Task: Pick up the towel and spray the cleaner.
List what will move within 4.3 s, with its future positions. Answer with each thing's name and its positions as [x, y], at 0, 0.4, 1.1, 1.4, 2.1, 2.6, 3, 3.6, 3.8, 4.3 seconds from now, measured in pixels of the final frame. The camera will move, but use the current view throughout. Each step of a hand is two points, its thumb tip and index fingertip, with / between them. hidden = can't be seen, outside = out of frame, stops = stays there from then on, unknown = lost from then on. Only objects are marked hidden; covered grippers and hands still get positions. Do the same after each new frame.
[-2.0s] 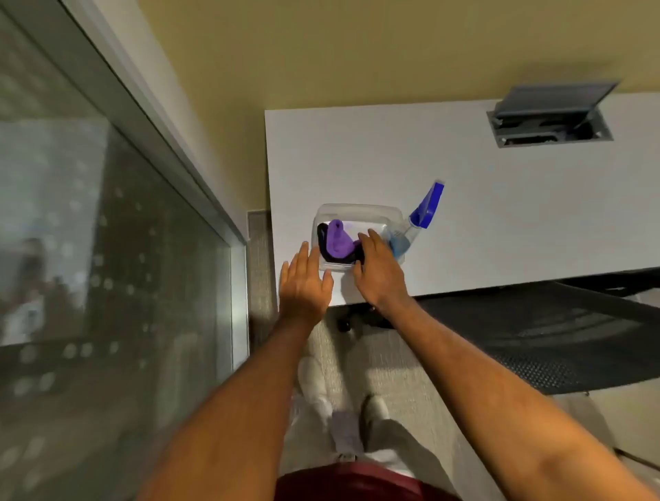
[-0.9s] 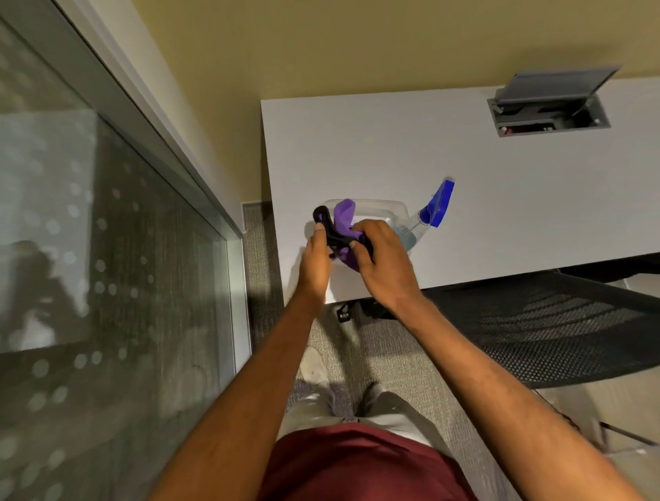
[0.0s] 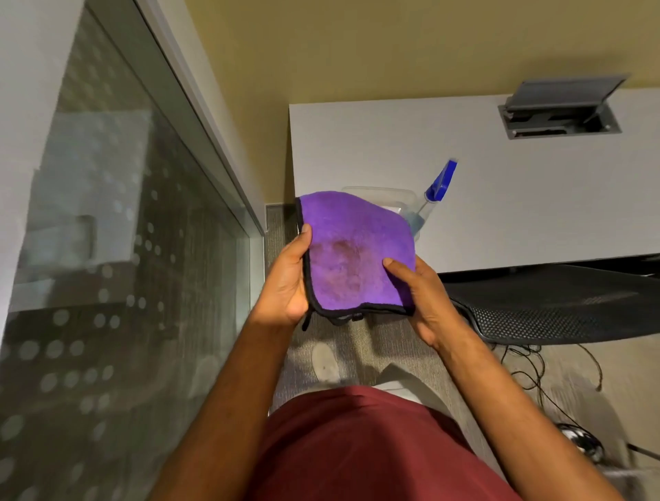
purple towel with black trim: [356, 254] [340, 258] [360, 261] [395, 298] [400, 311] [356, 290] [358, 279] [366, 274] [354, 274] [329, 269]
left hand: [314, 229]/[338, 231] [298, 236]/[327, 236] [247, 265]/[304, 251] [279, 254]/[338, 259] [395, 290]/[391, 273] [340, 256]/[338, 239] [325, 252]/[328, 238] [345, 252]/[356, 256] [334, 248]/[339, 246] [297, 233]/[315, 239]
right hand: [385, 262]/[383, 252] [384, 277]/[376, 271] [408, 247]/[398, 222] [413, 263]/[394, 243] [409, 286]/[398, 257] [430, 236]/[412, 241] [396, 260]/[377, 260] [391, 254]/[390, 237] [416, 227]/[429, 217] [423, 196]/[437, 176]

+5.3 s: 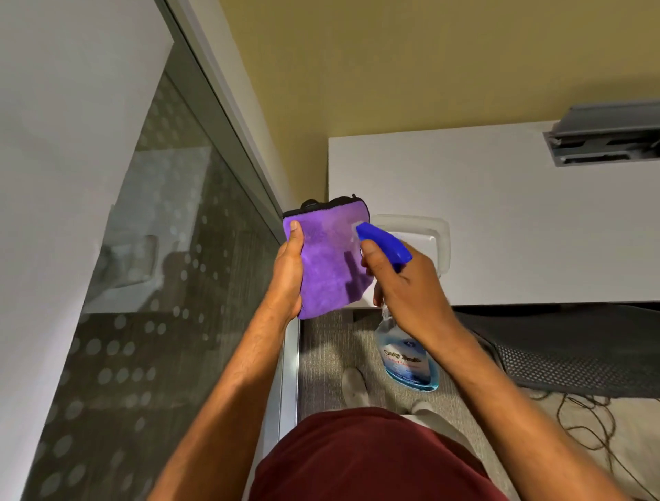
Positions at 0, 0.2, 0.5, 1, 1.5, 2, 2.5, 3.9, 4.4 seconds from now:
purple towel with black trim: [329, 256] [329, 257] [329, 256] [319, 249] [322, 250] [324, 249] [325, 249] [308, 281] [303, 394]
cleaner spray bottle with blue nozzle: [398, 322] [399, 329] [409, 325] [430, 321] [415, 327] [420, 326] [451, 274] [441, 229] [435, 228]
left hand: [300, 224]/[323, 234] [300, 227]/[324, 235] [296, 226]/[319, 233] [278, 227]/[307, 230] [287, 219]/[311, 226] [289, 219]/[314, 224] [286, 220]/[313, 225] [271, 256]/[297, 257] [240, 370]/[273, 362]
right hand: [369, 239]/[362, 257] [367, 250]/[359, 264] [383, 239]/[381, 268] [420, 224]/[408, 263] [390, 238]/[380, 260] [393, 240]/[382, 252] [470, 191]/[464, 177] [427, 216]/[463, 197] [316, 366]/[318, 332]

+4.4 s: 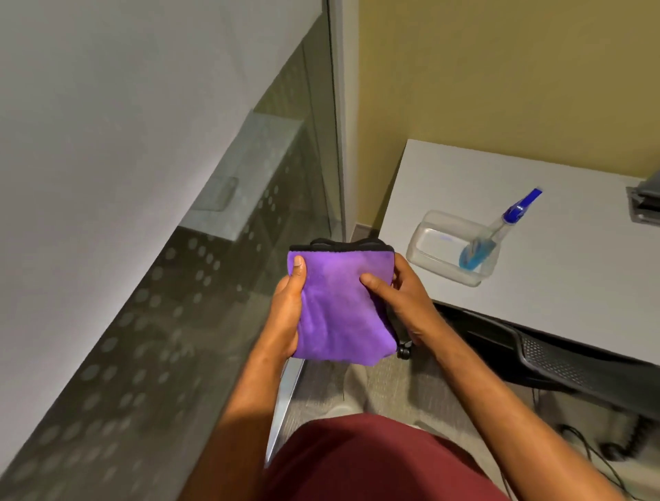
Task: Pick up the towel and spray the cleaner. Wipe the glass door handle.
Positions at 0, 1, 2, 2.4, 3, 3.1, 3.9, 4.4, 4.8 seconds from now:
purple towel with black trim: [342, 303] outside outside outside outside outside outside outside outside
left hand: [302, 262]/[323, 275] outside outside unknown
right hand: [362, 278]/[368, 260] outside unknown

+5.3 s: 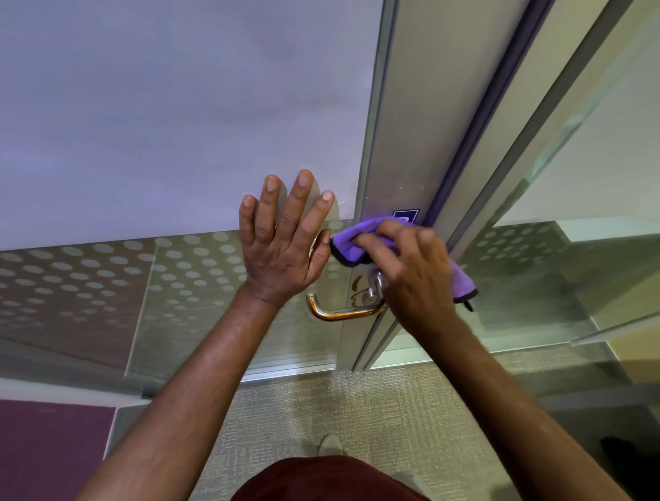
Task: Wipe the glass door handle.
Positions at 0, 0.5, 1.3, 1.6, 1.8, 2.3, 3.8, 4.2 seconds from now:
purple towel with black trim: [396, 254] [409, 238] [400, 242] [403, 247] [401, 238] [409, 227] [380, 329] [360, 322]
right hand: [379, 250]/[365, 228] [405, 238]/[392, 216] [389, 245]/[379, 223] [401, 237]/[390, 218] [401, 229]/[387, 203] [410, 222]/[396, 198] [394, 313]/[373, 284] [375, 330]/[368, 292]

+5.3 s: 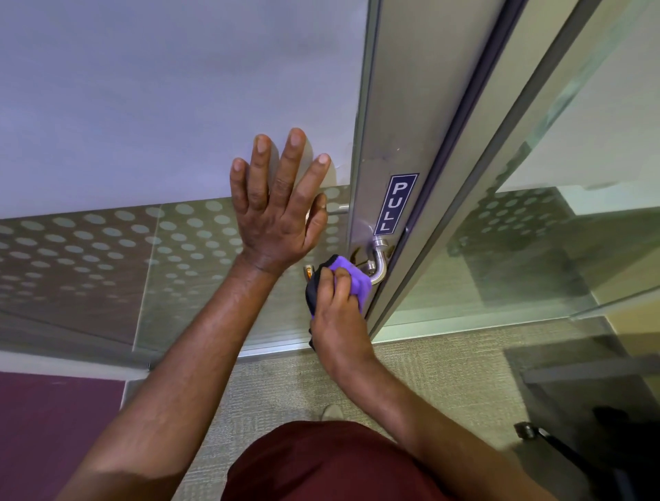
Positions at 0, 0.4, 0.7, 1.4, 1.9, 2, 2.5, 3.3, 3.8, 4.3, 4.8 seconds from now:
purple towel with black trim: [342, 286] [369, 295] [365, 286] [335, 286] [296, 330] [299, 318] [328, 301] [381, 287] [342, 294] [365, 285] [394, 293]
right hand: [320, 321]/[329, 279] [363, 316]/[359, 267] [354, 318]/[358, 270] [331, 333]/[331, 265] [308, 282]/[319, 271] [310, 287]/[320, 269] [318, 321]/[309, 269] [374, 302]/[373, 260] [318, 324]/[308, 275] [362, 310]/[354, 266] [404, 286]/[416, 244]

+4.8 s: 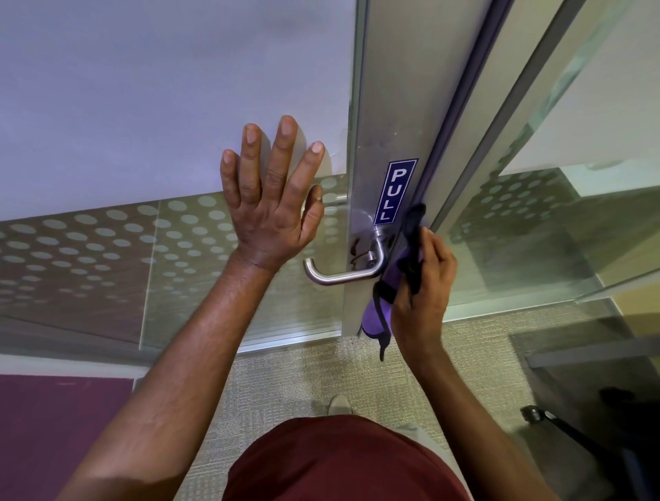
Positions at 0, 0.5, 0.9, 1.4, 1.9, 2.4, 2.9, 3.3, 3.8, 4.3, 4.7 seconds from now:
purple towel with black trim: [396, 284] [381, 281] [378, 282] [381, 284] [372, 294] [380, 285] [384, 273] [373, 309] [384, 274] [375, 298] [367, 292]
right hand: [406, 276]/[418, 233] [387, 271]/[396, 236] [384, 278]/[395, 242] [397, 281]/[401, 235] [381, 285]/[377, 277] [397, 278]/[398, 244] [398, 276]/[398, 235] [387, 308]/[381, 277] [400, 270]/[408, 230] [385, 295]/[383, 267] [371, 306]/[373, 277]

